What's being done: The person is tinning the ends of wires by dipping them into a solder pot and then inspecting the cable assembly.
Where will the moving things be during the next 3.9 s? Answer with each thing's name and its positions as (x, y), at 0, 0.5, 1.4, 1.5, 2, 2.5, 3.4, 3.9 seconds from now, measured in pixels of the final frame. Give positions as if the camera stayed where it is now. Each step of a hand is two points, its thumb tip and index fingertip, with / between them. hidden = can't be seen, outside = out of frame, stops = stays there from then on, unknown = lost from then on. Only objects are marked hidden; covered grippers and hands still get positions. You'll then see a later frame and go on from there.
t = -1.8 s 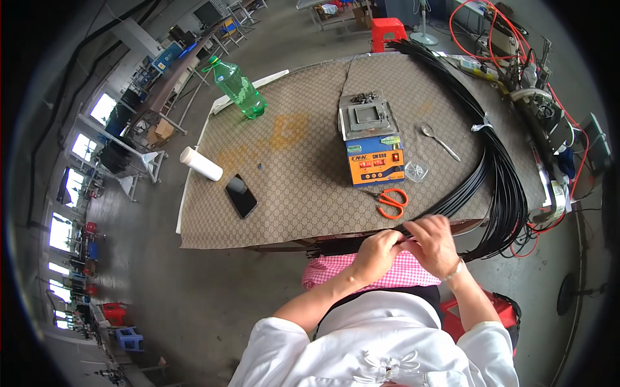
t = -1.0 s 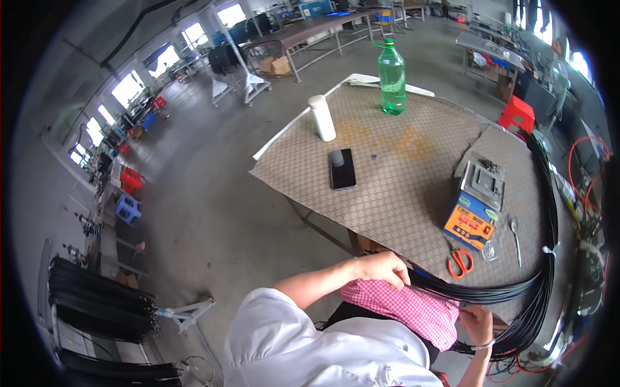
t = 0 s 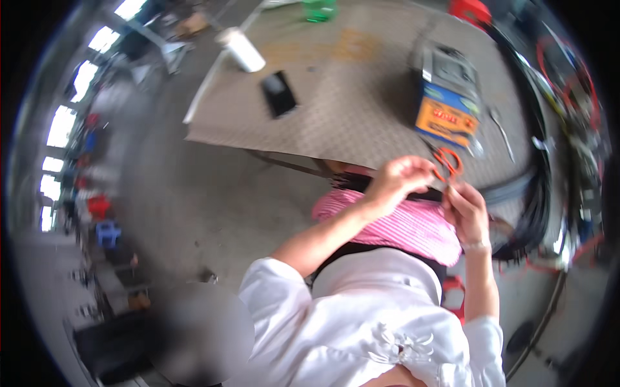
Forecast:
black cable: (442, 184) (442, 192) (448, 196) stops
left hand: (429, 175)/(432, 166) (434, 177)/(438, 173) (441, 178)/(445, 177) (441, 179)/(444, 177) (442, 179)/(445, 184) stops
right hand: (453, 188)/(449, 196) (450, 199)/(444, 202) (457, 199)/(447, 203) (458, 199)/(447, 204) (454, 201)/(445, 200) (457, 202)/(448, 208) (459, 200)/(450, 209) (449, 197)/(452, 194)

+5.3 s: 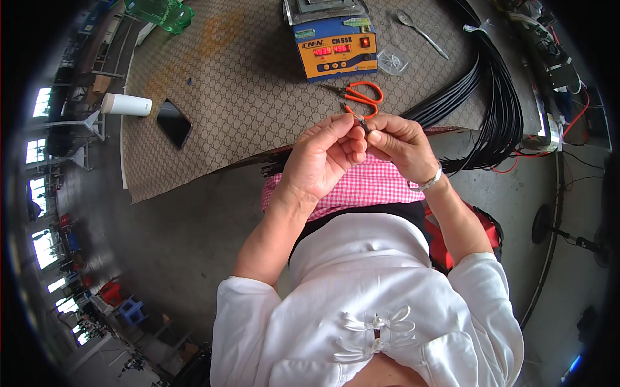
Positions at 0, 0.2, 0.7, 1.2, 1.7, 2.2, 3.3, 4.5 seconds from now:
black cable: (366, 130) (366, 130) (367, 144) (366, 135) stops
left hand: (340, 114)/(353, 120) (339, 112)/(355, 120) (346, 116)/(358, 129) (338, 120)/(353, 118) (335, 117)/(351, 118) (349, 130)/(356, 124) (350, 123)/(354, 121) (342, 113)/(354, 122)
right hand: (371, 131)/(364, 131) (373, 131)/(364, 132) (376, 145)/(367, 147) (374, 138)/(375, 136) (374, 136)/(377, 133) (372, 141)/(377, 136) (375, 140)/(382, 138) (377, 139)/(380, 138)

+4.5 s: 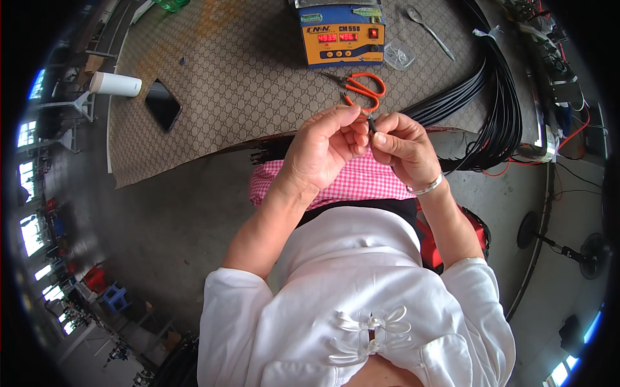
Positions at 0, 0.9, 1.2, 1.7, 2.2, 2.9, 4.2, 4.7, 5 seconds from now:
black cable: (373, 127) (421, 61) (416, 59) (419, 58) (416, 57) outside outside stops
left hand: (346, 103)/(359, 114) (336, 111)/(344, 115) (334, 115)/(343, 118) (331, 117)/(337, 119) unknown
right hand: (380, 133)/(383, 133) (428, 64)/(429, 62) (426, 58)/(424, 59) (429, 58)/(427, 55) (426, 54)/(423, 53) outside outside stops

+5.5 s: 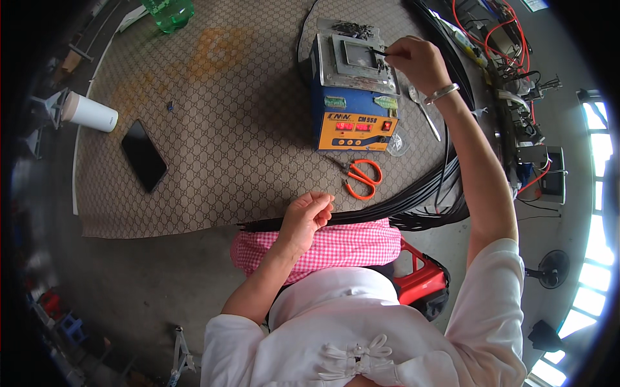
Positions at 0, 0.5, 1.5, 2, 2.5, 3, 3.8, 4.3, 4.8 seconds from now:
black cable: (381, 53) (376, 60) (370, 58) (383, 59) (395, 92) (391, 143) (396, 192) (408, 228) hidden
right hand: (389, 55)/(392, 54) (384, 57)/(384, 58) (388, 51)/(379, 52) (394, 64)/(391, 54) (401, 99)/(403, 92) (393, 151)/(393, 142) (397, 184)/(390, 178) (410, 234)/(411, 234) (416, 202)/(408, 209)

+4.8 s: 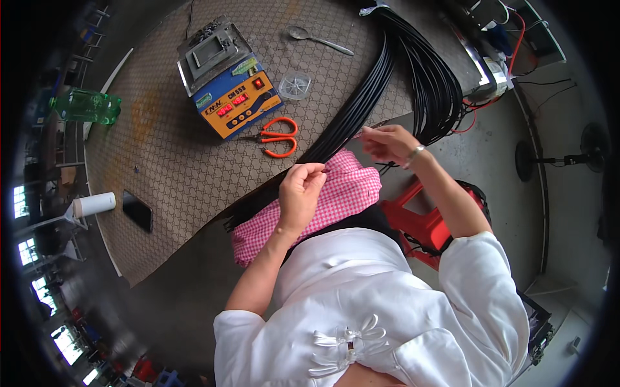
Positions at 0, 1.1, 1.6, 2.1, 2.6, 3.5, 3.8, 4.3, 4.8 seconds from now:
black cable: hidden (294, 203) (288, 194) (285, 197) (264, 198) (266, 198) (267, 197) stops
left hand: (323, 175)/(321, 167) (271, 217)/(262, 214) (291, 207)/(279, 209) (281, 210)/(266, 207) (244, 207)/(245, 197) (239, 201)/(244, 198) (245, 198)/(250, 194) stops
right hand: (365, 129)/(365, 141) (330, 189)/(329, 186) (308, 199)/(299, 194) (301, 192)/(298, 191) (285, 200)/(281, 195) (281, 204)/(280, 195) (281, 204)/(281, 197) (274, 193)/(276, 195) (277, 195)/(279, 195)

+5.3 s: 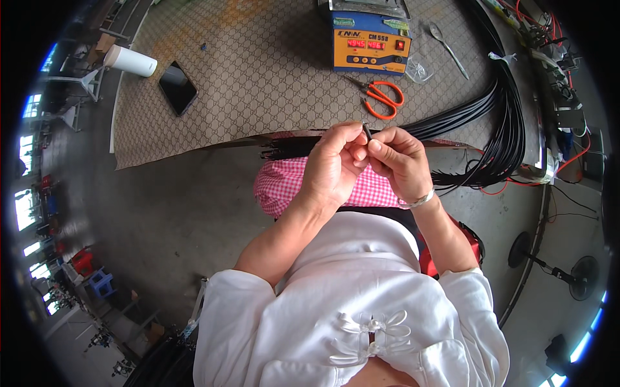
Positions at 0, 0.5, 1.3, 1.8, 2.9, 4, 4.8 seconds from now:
black cable: (368, 134) (367, 135) (365, 135) (370, 132) (370, 135) (375, 146) (374, 138)
left hand: (352, 126)/(356, 134) (351, 126)/(359, 126) (347, 125)/(353, 126) (350, 126)/(360, 124) (340, 112)/(355, 127) (359, 134)/(371, 133) (357, 127)/(366, 124)
right hand: (375, 140)/(373, 145) (378, 141)/(377, 147) (375, 142)/(374, 146) (379, 139)/(376, 142) (380, 136)/(375, 140) (387, 145)/(379, 145) (380, 148)/(380, 142)

